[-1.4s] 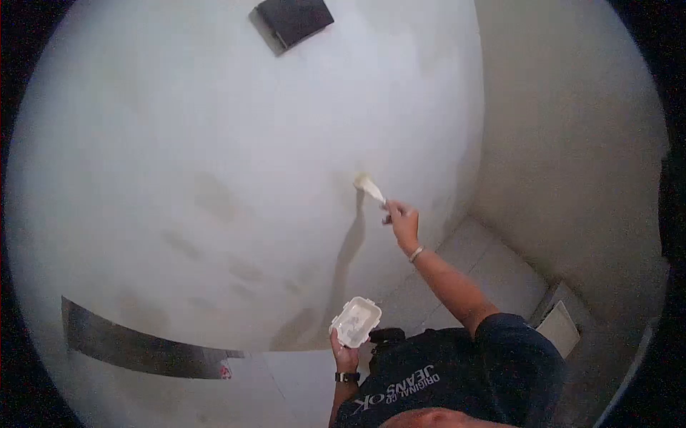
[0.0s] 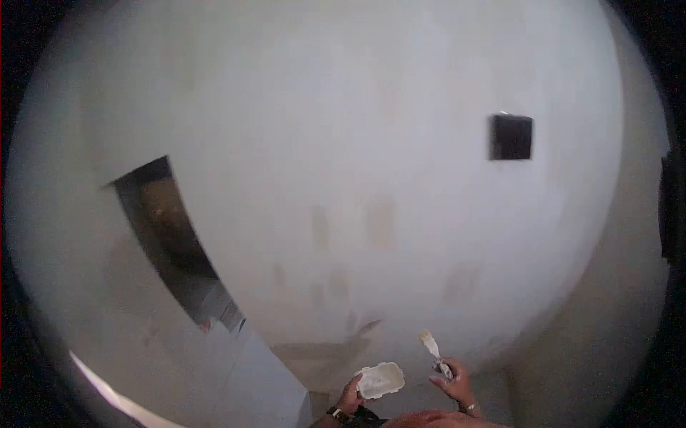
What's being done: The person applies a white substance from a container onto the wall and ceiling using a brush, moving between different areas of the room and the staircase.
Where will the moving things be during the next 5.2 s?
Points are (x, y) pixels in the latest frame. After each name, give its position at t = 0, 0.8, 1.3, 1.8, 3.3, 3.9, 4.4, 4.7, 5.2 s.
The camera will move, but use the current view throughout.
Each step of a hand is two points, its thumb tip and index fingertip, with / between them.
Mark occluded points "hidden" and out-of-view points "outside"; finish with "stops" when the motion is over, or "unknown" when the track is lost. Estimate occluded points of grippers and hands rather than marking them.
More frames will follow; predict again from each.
white plastic paint container: (381, 380) (378, 375) (357, 386) (352, 384) (318, 396) (320, 388) (326, 384) (329, 385) (322, 388)
small paintbrush: (435, 352) (404, 356) (370, 368) (362, 377) (347, 380) (360, 366) (359, 368) (360, 374) (346, 393)
left hand: (356, 374)/(369, 370) (360, 376)/(369, 372) (340, 396)/(347, 391) (331, 391)/(333, 387) (295, 402)/(290, 385) (296, 398)/(299, 382) (331, 393)/(303, 384) (298, 391)/(315, 379) (288, 394)/(302, 380)
right hand: (433, 376)/(437, 366) (416, 360)/(409, 354) (392, 366)/(379, 361) (381, 382)/(366, 376) (364, 379)/(351, 374) (379, 365)/(374, 359) (374, 374)/(365, 364) (370, 376)/(365, 368) (361, 395)/(352, 390)

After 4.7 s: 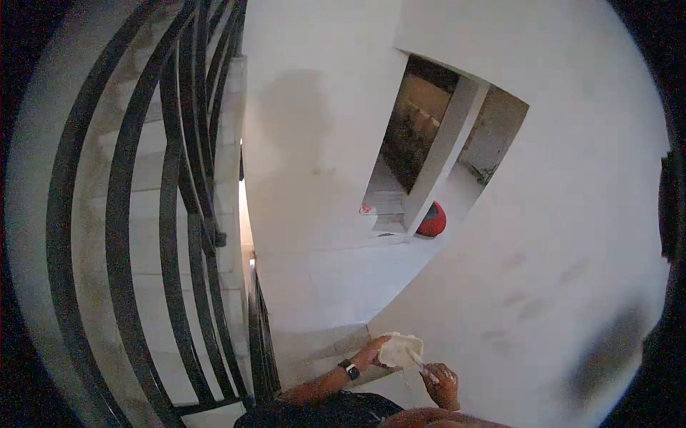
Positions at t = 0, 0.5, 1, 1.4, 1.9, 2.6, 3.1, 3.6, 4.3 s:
white plastic paint container: (401, 351) (396, 347) (402, 357) (402, 360) (402, 359) (401, 351) (398, 353) (398, 351) (388, 340)
small paintbrush: (422, 367) (409, 366) (414, 377) (415, 381) (412, 381) (414, 379) (409, 376) (408, 374) (411, 342)
left hand: (391, 337)/(399, 340) (384, 331)/(393, 332) (391, 343)/(400, 344) (392, 345)/(400, 348) (390, 344)/(399, 344) (387, 338)/(393, 341) (388, 339)/(393, 342) (386, 336)/(391, 339) (366, 330)/(379, 326)
right hand: (424, 373)/(428, 368) (412, 375)/(413, 369) (414, 384)/(417, 377) (416, 395)/(417, 387) (413, 392)/(414, 384) (415, 391)/(415, 379) (407, 387)/(407, 376) (404, 389)/(405, 379) (412, 353)/(414, 347)

